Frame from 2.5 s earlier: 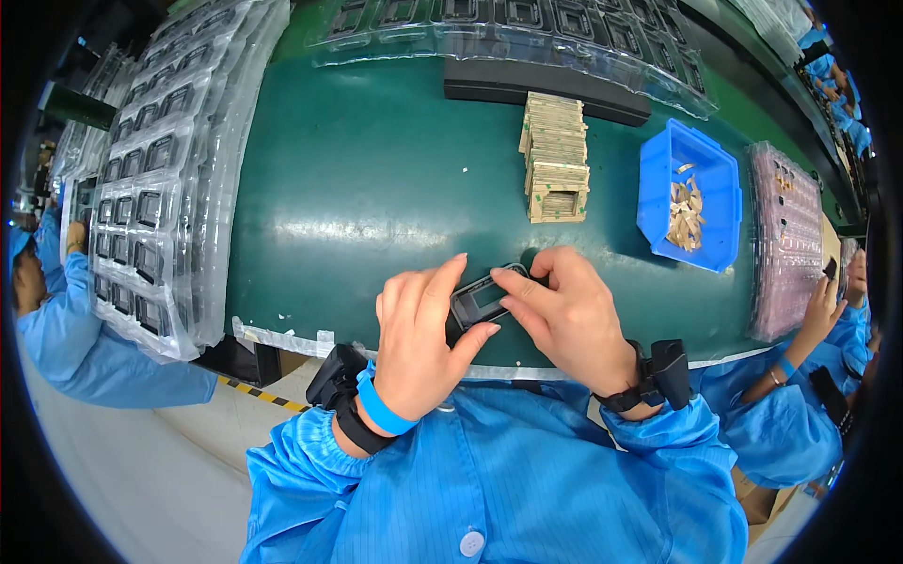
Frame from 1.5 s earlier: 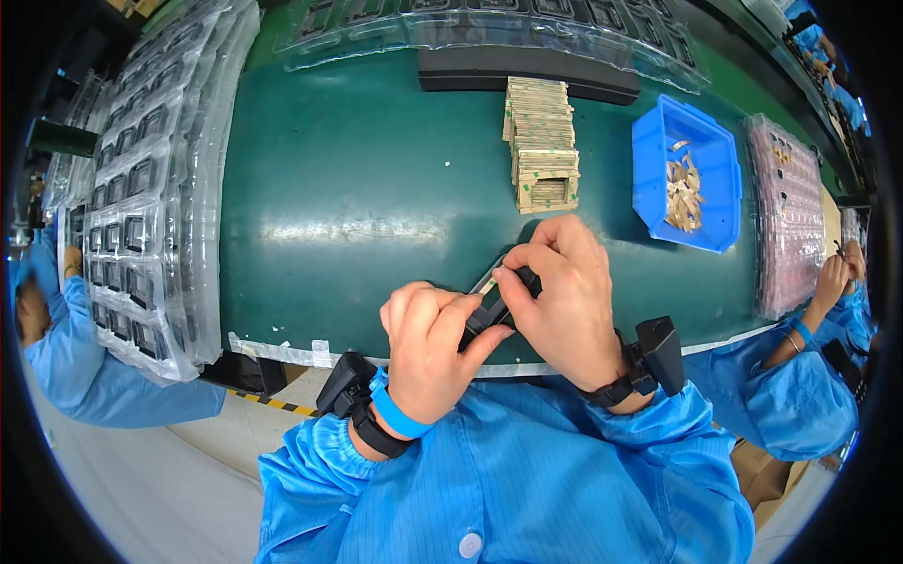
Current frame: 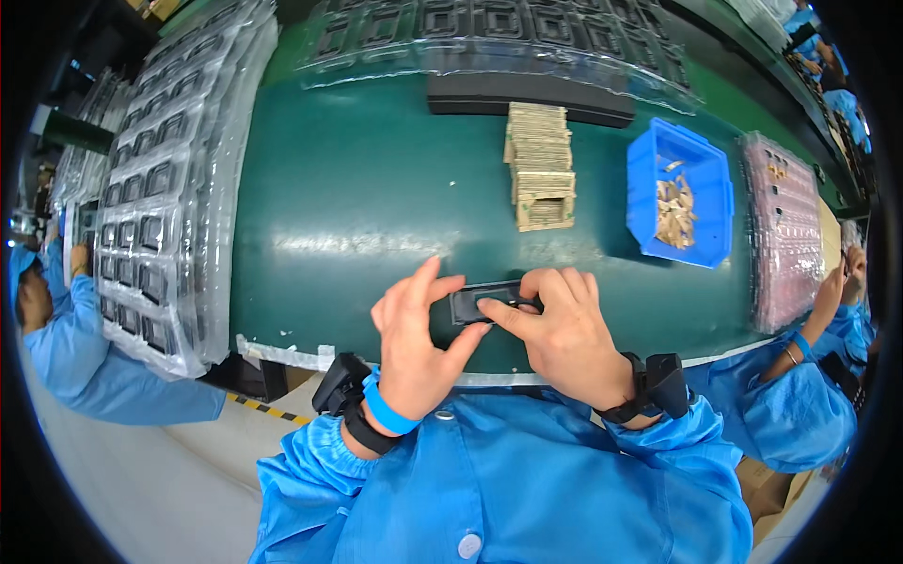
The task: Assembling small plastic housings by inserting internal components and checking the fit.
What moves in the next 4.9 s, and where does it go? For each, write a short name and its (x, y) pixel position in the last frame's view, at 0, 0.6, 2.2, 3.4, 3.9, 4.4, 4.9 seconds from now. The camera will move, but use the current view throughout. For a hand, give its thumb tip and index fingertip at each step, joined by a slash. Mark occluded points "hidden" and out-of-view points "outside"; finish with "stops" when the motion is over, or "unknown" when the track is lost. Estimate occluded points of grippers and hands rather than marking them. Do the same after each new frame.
black plastic housing: (490, 302) (482, 304) outside hidden hidden hidden hidden
black plastic housing: hidden hidden hidden (506, 262) (493, 306) (503, 307) (503, 307)
adhesive frame with tan backing: (546, 211) (546, 211) (546, 211) (546, 211) (530, 208) (525, 217) (520, 221)
left hand: (472, 326)/(430, 254) (472, 329)/(436, 255) (456, 325)/(451, 314) (441, 298)/(453, 282) (464, 294)/(469, 285) (489, 260)/(483, 243) (509, 230)/(499, 228)
right hand: (525, 321)/(493, 303) (511, 302)/(477, 300) outside (510, 277)/(511, 267) (539, 240)/(541, 227) stops

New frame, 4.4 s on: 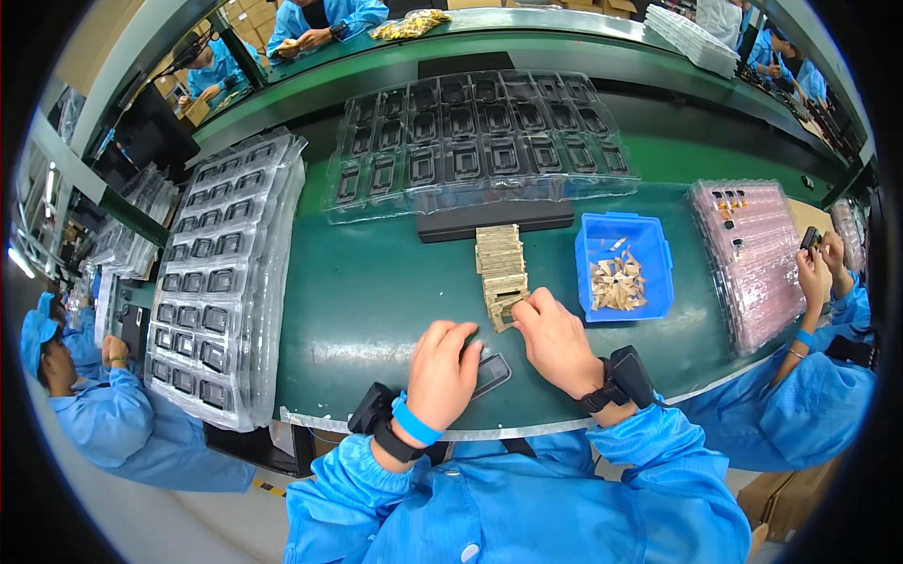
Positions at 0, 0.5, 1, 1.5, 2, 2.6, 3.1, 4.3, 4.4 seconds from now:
adhesive frame with tan backing: (508, 310) (502, 313) (509, 318) (515, 327) (519, 328) (557, 319) (573, 306) (526, 348) (516, 356)
left hand: (477, 345)/(472, 333) (491, 321)/(484, 320) (496, 341)/(501, 343) (498, 354)/(510, 365) (496, 343)/(512, 362) (558, 321)/(559, 316) (576, 317)/(579, 314) (507, 356)/(505, 359) (497, 363)/(494, 366)
right hand: (519, 325)/(519, 317) (513, 325)/(518, 316) (508, 339)/(517, 333) (514, 363)/(521, 353) (630, 272)/(624, 258) (587, 316)/(589, 301) (596, 323)/(599, 309) (546, 348)/(547, 347) (533, 355)/(535, 355)

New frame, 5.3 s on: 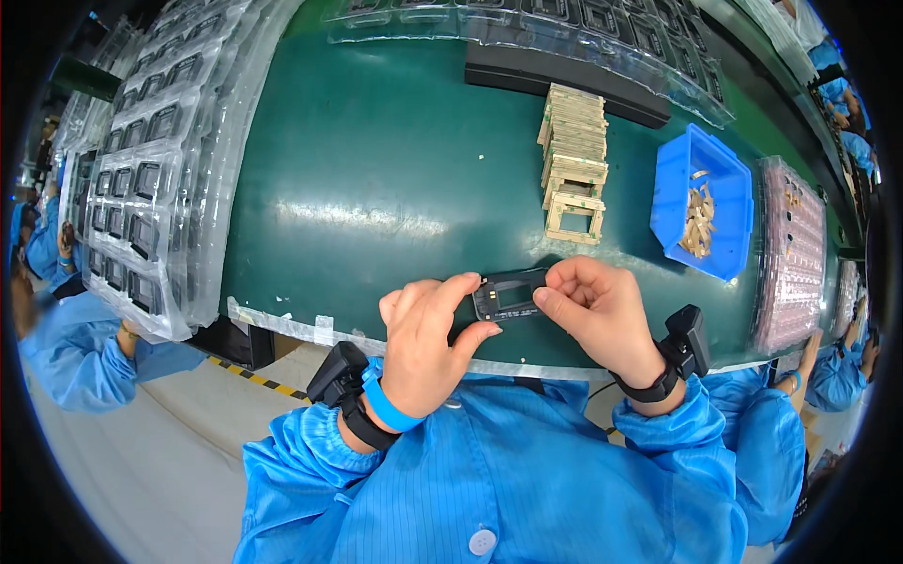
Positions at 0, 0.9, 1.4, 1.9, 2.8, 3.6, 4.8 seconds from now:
right hand: (537, 294)/(545, 294) (539, 297)/(545, 291) (537, 298)/(545, 290) (536, 297)/(544, 289) (553, 286)/(554, 264) (537, 279)/(545, 278) (537, 309)/(521, 288)

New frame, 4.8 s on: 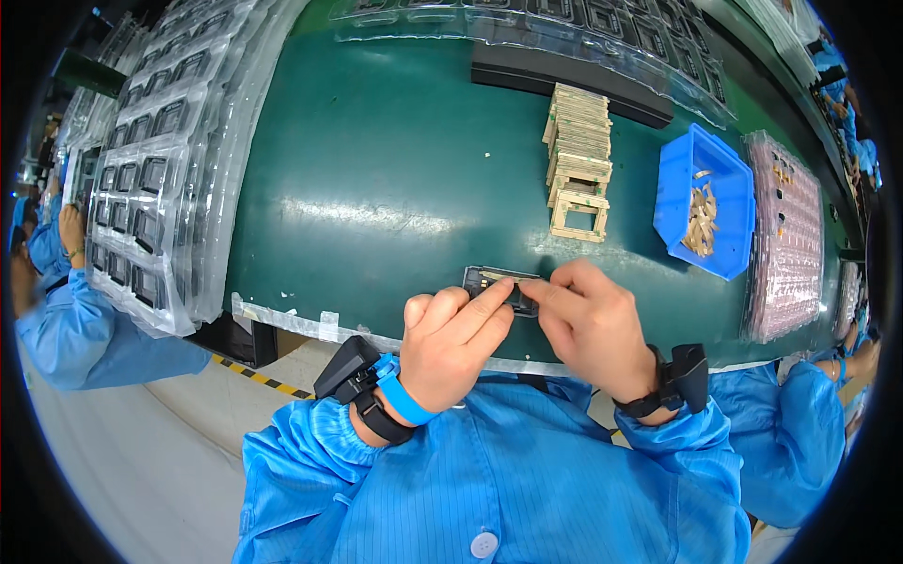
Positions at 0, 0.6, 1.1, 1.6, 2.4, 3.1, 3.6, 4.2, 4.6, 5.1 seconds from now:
black plastic housing: (504, 290) (478, 289) (509, 292) (498, 293) (510, 290) (511, 290) (522, 301) (514, 298) (526, 303) (523, 305)
tan backing paper strip: (494, 276) (514, 276) (531, 276) hidden hidden hidden hidden hidden hidden hidden
left hand: (486, 327)/(504, 312) (494, 332)/(507, 310) (488, 327)/(506, 309) (482, 324)/(497, 315) (496, 323)/(509, 312) (496, 324)/(514, 309) (501, 308)/(491, 303) (501, 328)/(490, 270) (513, 333)/(505, 301) (517, 336)/(504, 305)
right hand: (542, 305)/(527, 283) (497, 283)/(494, 274) (561, 277)/(557, 268) (725, 213)/(722, 200) (566, 317)/(542, 284) (542, 283)/(557, 283) (535, 314)/(553, 320) (540, 309)/(531, 290) (531, 282)/(552, 277) (543, 280)/(551, 278)

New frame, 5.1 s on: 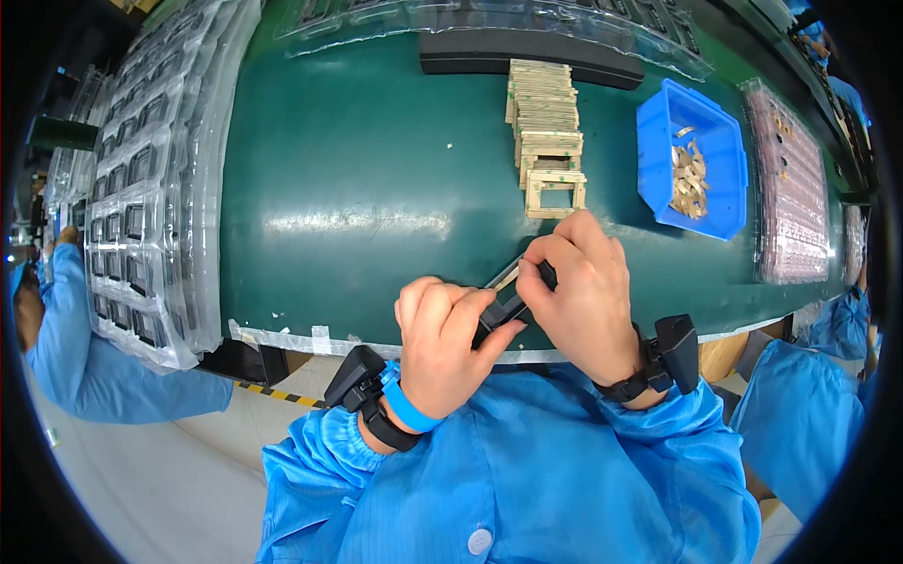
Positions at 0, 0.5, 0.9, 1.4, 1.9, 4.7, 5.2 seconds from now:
black plastic housing: (509, 295) (511, 287) (497, 281) (501, 282) (503, 282) hidden hidden
tan backing paper strip: (505, 279) (560, 253) hidden hidden hidden hidden hidden
left hand: (508, 326)/(489, 297) (508, 323)/(479, 269) (479, 312)/(444, 247) (492, 311)/(448, 235) (492, 314)/(448, 239) (501, 307)/(499, 281) (469, 288)/(463, 265)
right hand: (526, 266)/(534, 263) (600, 254)/(612, 248) (713, 173)/(714, 154) (529, 293)/(495, 278) (537, 279)/(498, 285) outside outside

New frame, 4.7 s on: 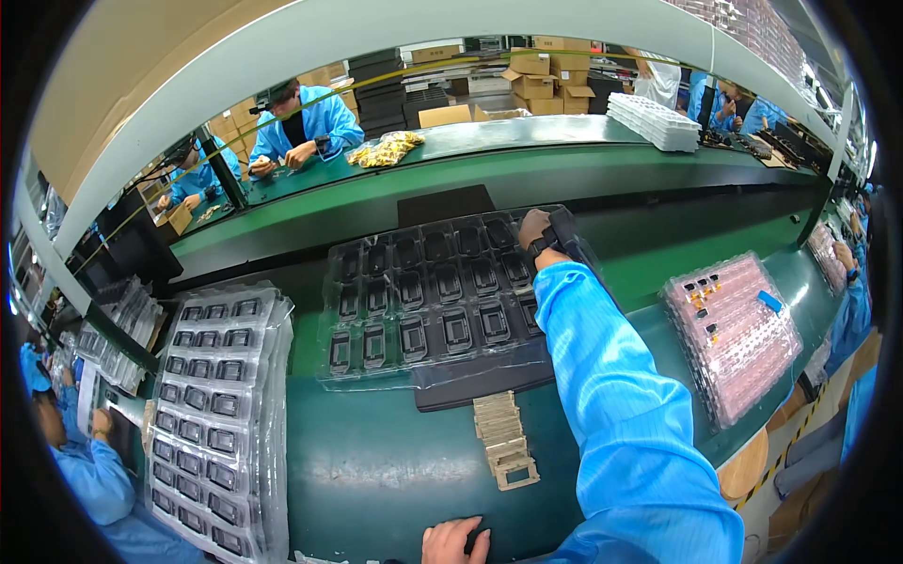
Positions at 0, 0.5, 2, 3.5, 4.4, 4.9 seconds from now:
black plastic housing: hidden (441, 217) (490, 524) (499, 521) stops
adhesive frame with tan backing: (516, 474) (516, 474) (485, 476) (495, 485) (506, 478) (507, 482)
left hand: (485, 535)/(475, 521) (458, 531)/(449, 520) (477, 521)/(474, 512) (468, 497)/(477, 501) (491, 497)/(495, 498) (483, 491)/(496, 494)
right hand: (534, 219)/(543, 219) (426, 242)/(441, 238) (494, 484)/(494, 479) (492, 505)/(497, 500) (510, 497)/(507, 492) (531, 491)/(533, 486)

